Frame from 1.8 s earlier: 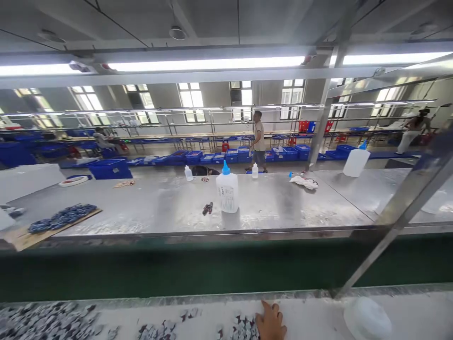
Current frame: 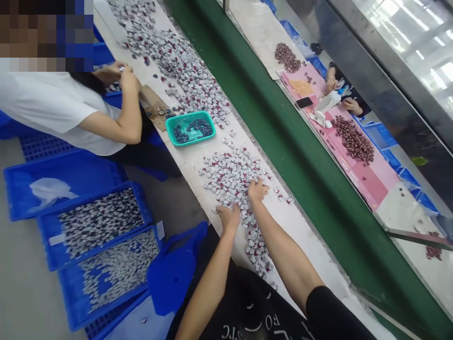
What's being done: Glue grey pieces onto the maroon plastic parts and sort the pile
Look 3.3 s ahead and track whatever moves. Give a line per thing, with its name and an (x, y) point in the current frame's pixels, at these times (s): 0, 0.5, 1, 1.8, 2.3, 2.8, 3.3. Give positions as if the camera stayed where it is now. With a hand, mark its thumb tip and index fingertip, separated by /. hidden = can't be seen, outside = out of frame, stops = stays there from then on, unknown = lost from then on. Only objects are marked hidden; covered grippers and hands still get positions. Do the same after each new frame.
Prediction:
pile of grey and maroon plastic parts: (234, 177) (229, 175) (228, 171) (224, 158) (227, 160) stops
left hand: (233, 204)/(225, 203) (222, 202)/(209, 200) (246, 201)/(237, 188) (229, 181)/(227, 174) (197, 246)/(190, 237) (192, 268)/(180, 260) (187, 283)/(177, 278)
right hand: (250, 180)/(257, 180) (277, 187)/(280, 182) (256, 175)/(262, 169) (249, 158)/(253, 152) (268, 229)/(272, 218) (213, 281)/(207, 275) (207, 240)/(207, 241)

